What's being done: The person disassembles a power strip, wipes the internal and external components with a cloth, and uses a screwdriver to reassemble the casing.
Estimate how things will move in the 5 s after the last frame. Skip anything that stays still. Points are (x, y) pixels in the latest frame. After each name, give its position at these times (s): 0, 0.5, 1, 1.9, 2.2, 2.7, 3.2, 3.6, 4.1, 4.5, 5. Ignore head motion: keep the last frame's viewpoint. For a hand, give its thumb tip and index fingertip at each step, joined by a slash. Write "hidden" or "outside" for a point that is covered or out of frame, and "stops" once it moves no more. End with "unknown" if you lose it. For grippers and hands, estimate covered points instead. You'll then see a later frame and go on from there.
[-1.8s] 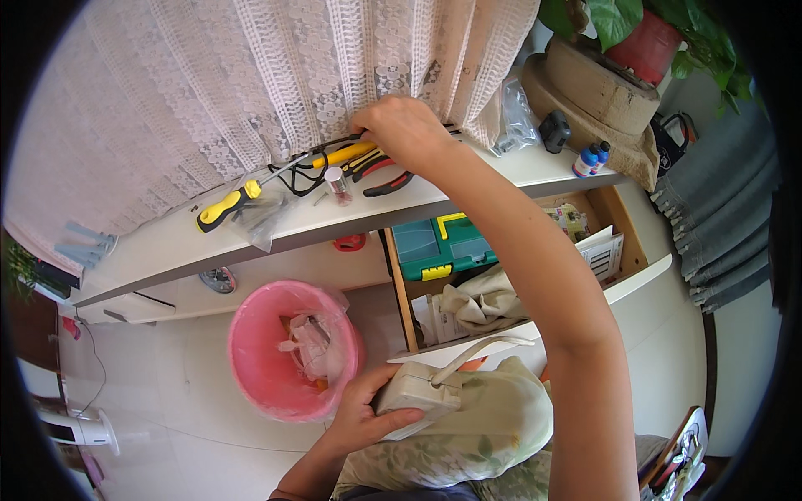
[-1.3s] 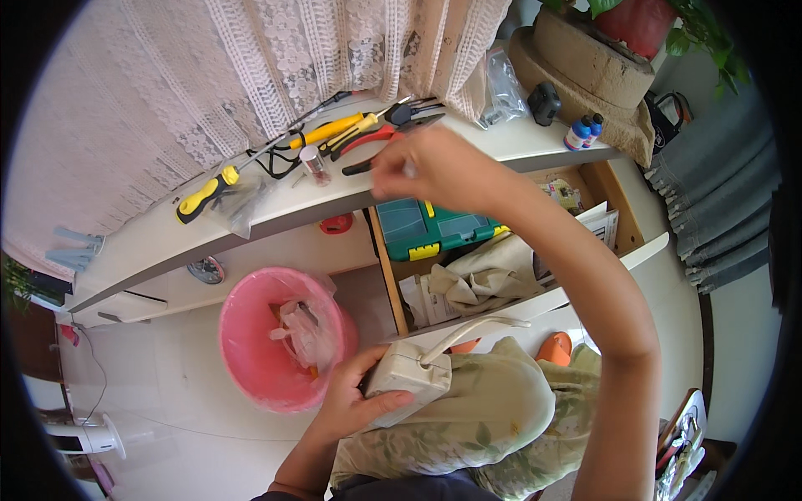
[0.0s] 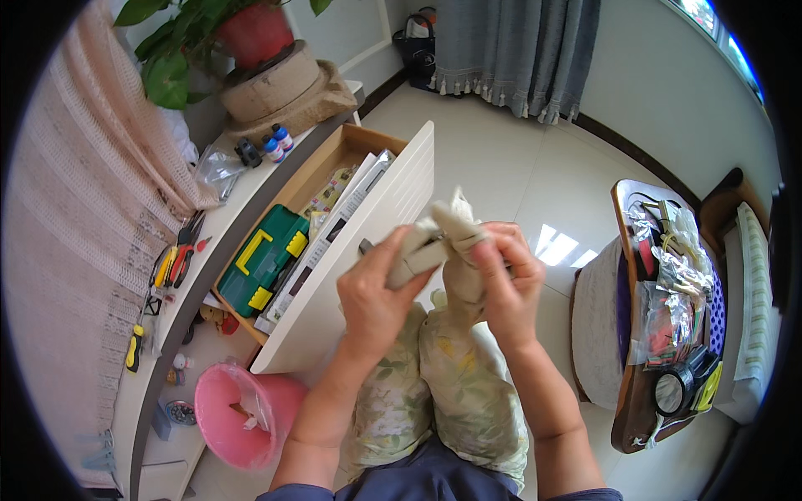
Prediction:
white power strip with cord: (415, 256) (427, 255) (419, 261) (409, 251) (413, 247) (414, 249) (408, 246) (417, 247) (422, 254) (412, 246) (388, 240)
beige wiping cloth: (462, 257) (470, 224) (472, 217) (468, 223) (475, 249) (490, 251) (482, 250) (481, 236) (459, 218) (436, 207) (456, 214)
left hand: (431, 265)/(405, 228) (436, 263)/(427, 225) (428, 264)/(420, 228) (429, 257)/(405, 216) (427, 258)/(403, 219) (428, 258)/(404, 220) (420, 256)/(397, 220) (430, 257)/(415, 224) (428, 264)/(419, 231) (423, 252)/(406, 223) (399, 200)/(378, 180)
right hand: (470, 247)/(464, 234) (444, 253)/(457, 229) (437, 249)/(453, 229) (438, 246)/(455, 223) (464, 243)/(473, 222) (500, 239)/(506, 224) (478, 261)/(485, 239) (451, 265)/(458, 243) (446, 238)/(450, 227) (437, 216)/(443, 216) (449, 204)/(457, 181)

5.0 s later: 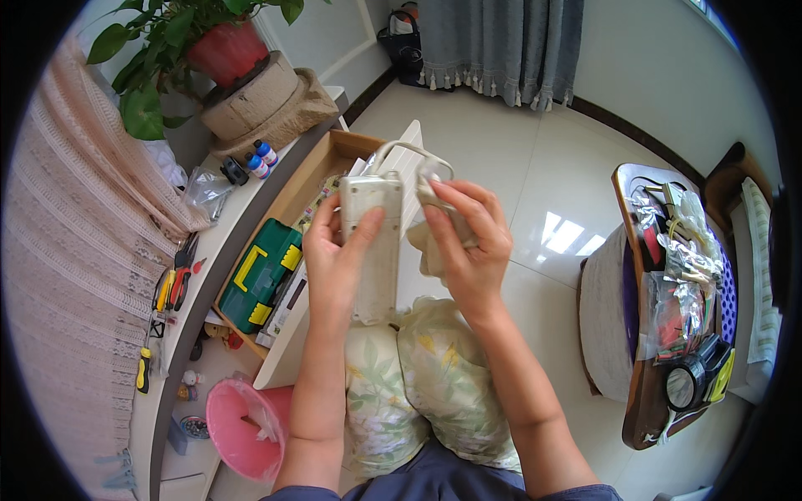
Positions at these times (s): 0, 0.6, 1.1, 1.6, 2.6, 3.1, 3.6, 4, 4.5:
white power strip with cord: (373, 250) (403, 276) (402, 272) (398, 275) (394, 264) (396, 266) (402, 261) (400, 271) (397, 274)
beige wiping cloth: (435, 223) (389, 202) (377, 188) (362, 211) (406, 197) (390, 209) (427, 184) (372, 183) (376, 231)
left hand: (380, 210)/(360, 188) (362, 216)/(382, 190) (348, 215)/(381, 192) (347, 222)/(374, 195) (356, 224)/(359, 193) (355, 224)/(357, 189) (352, 221)/(384, 195) (350, 221)/(387, 200) (340, 224)/(376, 204)
right hand: (431, 210)/(437, 185) (396, 229)/(388, 215) (384, 209)/(382, 196) (376, 224)/(368, 213) (397, 201)/(400, 191) (389, 223)/(392, 218) (416, 157)/(418, 148) (383, 200)/(378, 181) (388, 246)/(385, 233)

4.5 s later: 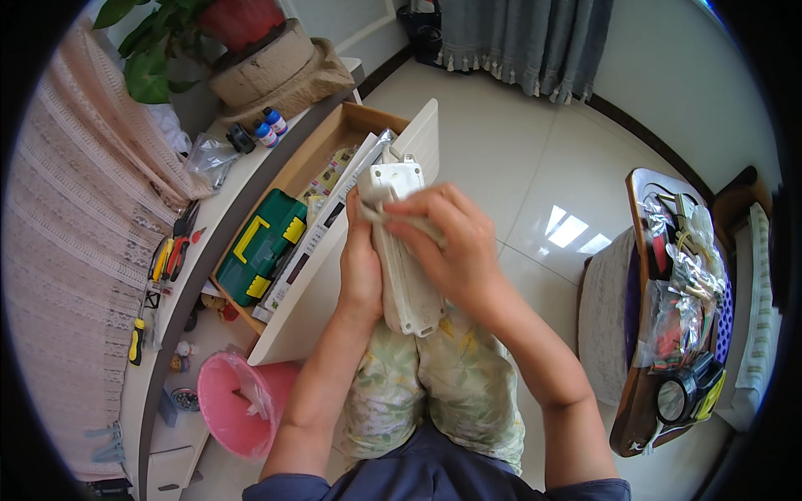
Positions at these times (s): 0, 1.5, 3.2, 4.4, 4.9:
white power strip with cord: (405, 257) (388, 234) (407, 263) (412, 259) (416, 254)
beige wiping cloth: (388, 210) (402, 246) (406, 168) (429, 193) (426, 156)
left hand: (350, 200)/(389, 182) (338, 198)/(390, 180) (367, 191)/(391, 175) (374, 190)/(399, 181) (382, 197)/(389, 171)
right hand: (400, 228)/(398, 214) (418, 260)/(417, 248) (406, 200)/(408, 179) (423, 210)/(427, 186) (439, 148)/(423, 144)

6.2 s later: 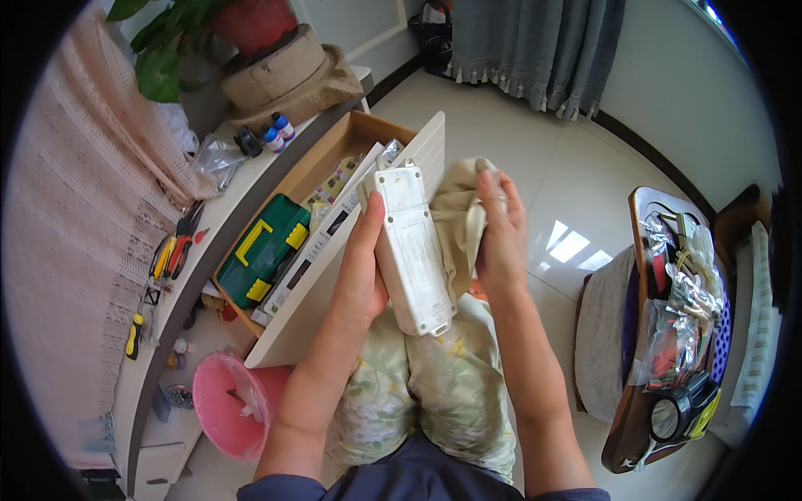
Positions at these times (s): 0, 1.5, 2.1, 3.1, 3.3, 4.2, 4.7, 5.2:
beige wiping cloth: (459, 219) (448, 288) (467, 302) (443, 274) (443, 266) (416, 245) (399, 194) (501, 284)
left hand: (370, 195)/(401, 191) (389, 177)/(389, 179) (396, 173)/(394, 175) (348, 185)/(392, 189) (353, 181)/(399, 178) (350, 189)/(377, 168) (357, 191)/(383, 173) (370, 177)/(383, 182)
right hand: (485, 169)/(478, 165) (438, 295)/(415, 294) (447, 291)/(425, 284) (429, 272)/(416, 262) (431, 266)/(423, 258) (412, 230)/(408, 217) (392, 201)/(383, 188) (502, 272)/(502, 253)

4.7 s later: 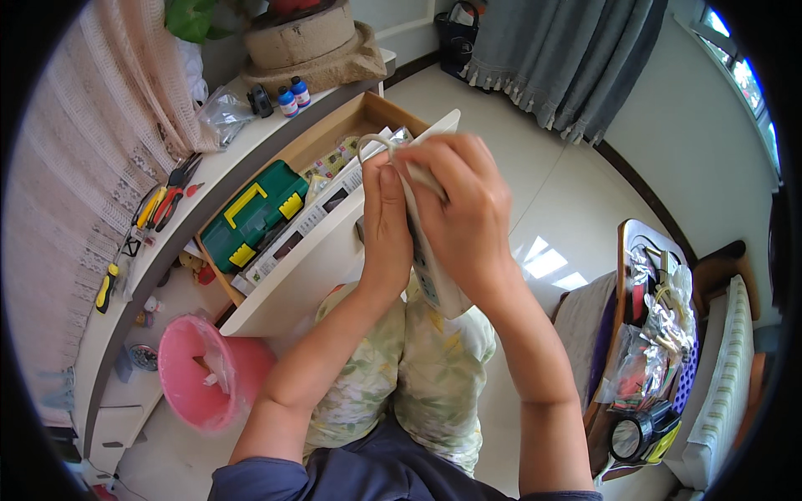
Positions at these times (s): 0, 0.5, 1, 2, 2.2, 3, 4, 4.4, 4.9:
white power strip with cord: (425, 244) (418, 232) (419, 194) (425, 196) (421, 194) (427, 203) (413, 202) (426, 222) (409, 214)
beige wiping cloth: (424, 179) (497, 284) (472, 248) (471, 247) (475, 239) (485, 239) (458, 229) (489, 260) (448, 279)
left hand: (378, 168)/(403, 156) (390, 157)/(397, 165) (413, 141)/(404, 151) (411, 147)/(369, 131) (405, 145)/(357, 131) (396, 154)/(413, 164) (401, 160)/(429, 167) (402, 155)/(434, 177) (398, 143)/(439, 165)
right hand: (414, 184)/(410, 170) (500, 273)/(503, 255) (462, 250)/(470, 227) (518, 213)/(488, 202) (519, 205)/(485, 198) (472, 215)/(482, 203) (454, 218)/(466, 181) (496, 248)/(493, 214) (442, 280)/(427, 246)

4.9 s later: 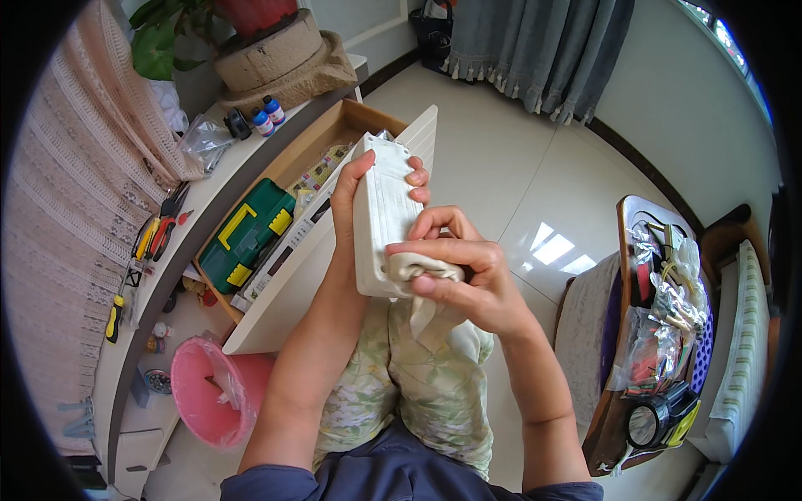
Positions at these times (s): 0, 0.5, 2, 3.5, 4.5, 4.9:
white power strip with cord: (385, 219) (371, 214) (416, 211) (418, 215) (410, 273) (394, 271)
beige wiping cloth: (424, 283) (401, 264) (432, 230) (432, 263) (411, 344) (427, 381)
left hand: (364, 150)/(411, 166) (352, 162)/(398, 173) (404, 160)/(436, 168) (395, 185)/(430, 181) (379, 235)/(398, 221) (342, 220)/(389, 226)
right hand: (417, 284)/(399, 251) (389, 230)/(390, 197) (433, 225)/(440, 202) (434, 232)/(461, 180) (418, 328)/(445, 324) (434, 361)/(446, 340)

